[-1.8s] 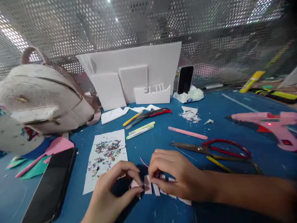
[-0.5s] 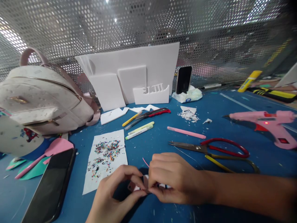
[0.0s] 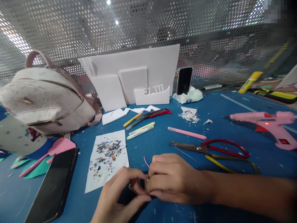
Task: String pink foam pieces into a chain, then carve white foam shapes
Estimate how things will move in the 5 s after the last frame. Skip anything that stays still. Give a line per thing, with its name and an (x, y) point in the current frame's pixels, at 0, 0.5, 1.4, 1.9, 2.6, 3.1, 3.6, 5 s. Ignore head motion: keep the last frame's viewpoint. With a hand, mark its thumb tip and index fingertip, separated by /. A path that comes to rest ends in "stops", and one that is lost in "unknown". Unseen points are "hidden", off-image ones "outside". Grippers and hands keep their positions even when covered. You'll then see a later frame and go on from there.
thin pink cord: (147, 162) (150, 158) (150, 174) (150, 185) hidden hidden hidden hidden
left hand: (149, 195)/(147, 182) (144, 191)/(145, 182) (144, 192)/(144, 185) (142, 191)/(146, 194) (111, 154)/(115, 157) (112, 153)/(114, 157) (113, 152)/(113, 153) (112, 150)/(114, 142)
right hand: (150, 194)/(149, 191) (154, 187)/(153, 188) (153, 188)/(152, 188) (153, 181)/(154, 186) (152, 174)/(153, 179) (152, 175)/(153, 180) (152, 174)/(154, 179) (153, 175)/(153, 181)

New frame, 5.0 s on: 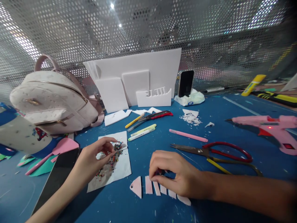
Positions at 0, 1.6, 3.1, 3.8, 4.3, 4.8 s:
left hand: (114, 151)/(116, 143) (142, 197)/(143, 177) (147, 199)/(138, 167) (149, 201)/(139, 175) (149, 201)/(142, 177) (152, 196)/(146, 181)
right hand: (154, 176)/(154, 182) (157, 175)/(158, 178) (162, 189)/(165, 194) (162, 194)/(167, 203) (158, 194)/(164, 202) (155, 200)/(158, 199)

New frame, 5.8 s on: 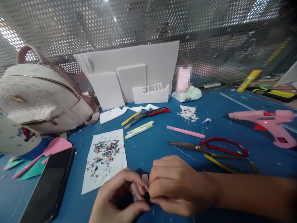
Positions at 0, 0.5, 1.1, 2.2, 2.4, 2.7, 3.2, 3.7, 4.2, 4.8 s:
left hand: (152, 204)/(146, 190) (151, 202)/(144, 189) (129, 179)/(130, 176) (108, 153)/(113, 142) (118, 159)/(121, 149) (137, 179)/(137, 174) (139, 183)/(139, 175) (140, 183)/(138, 173) (140, 183)/(137, 173) (138, 181)/(136, 174)
right hand: (153, 200)/(155, 201) (152, 197)/(153, 199) (153, 189)/(152, 191) (153, 186)/(152, 190) (153, 184)/(153, 189) (154, 180)/(153, 185) (154, 179)/(155, 181) stops

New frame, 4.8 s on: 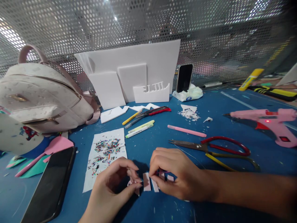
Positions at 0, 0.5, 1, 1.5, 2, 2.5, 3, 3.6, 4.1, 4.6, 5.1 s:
thin pink cord: hidden hidden hidden hidden (146, 188) hidden hidden (147, 179) (154, 172) stops
left hand: (140, 179)/(137, 172) (141, 180)/(138, 173) (140, 181)/(138, 174) (141, 183)/(141, 177) (143, 186)/(143, 189) (141, 185)/(145, 183) (137, 183)/(144, 179) (138, 185)/(144, 181) (102, 151)/(104, 148) (99, 156)/(99, 159) (105, 156)/(103, 159)
right hand: (153, 178)/(156, 179) (154, 177)/(156, 179) (153, 179)/(154, 182) (153, 182)/(154, 186) (150, 186)/(149, 188) (150, 187)/(150, 188) (153, 179)/(151, 181) (152, 180)/(150, 181) (152, 174)/(151, 177) stops

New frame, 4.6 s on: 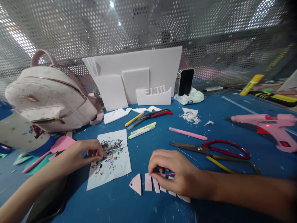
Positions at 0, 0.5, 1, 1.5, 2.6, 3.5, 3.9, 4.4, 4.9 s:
thin pink cord: (157, 173) (157, 173) (157, 173) (157, 173) (165, 172) stops
triangular pink foam piece: (136, 184) (136, 184) (136, 184) (136, 184) (143, 186) stops
left hand: (102, 156)/(103, 159) (108, 156)/(107, 159) (104, 154)/(104, 156) (104, 154)/(104, 155) (143, 184)/(142, 188) (143, 184)/(139, 185) (144, 183)/(139, 183) stops

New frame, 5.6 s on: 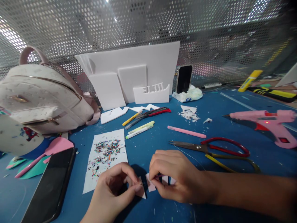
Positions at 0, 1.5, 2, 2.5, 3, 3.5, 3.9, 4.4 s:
left hand: (141, 182)/(137, 186) (142, 187)/(143, 185) (142, 189)/(143, 189) (135, 190)/(142, 196) (108, 158)/(107, 161) (108, 159)/(109, 163) (106, 158)/(106, 161) (115, 159)/(114, 163)
right hand: (154, 180)/(154, 183) (154, 182)/(153, 185) (152, 181)/(148, 185) (152, 183)/(151, 185) (153, 179)/(151, 183) (153, 181)/(151, 184) (154, 181)/(151, 184) (153, 179)/(151, 181)

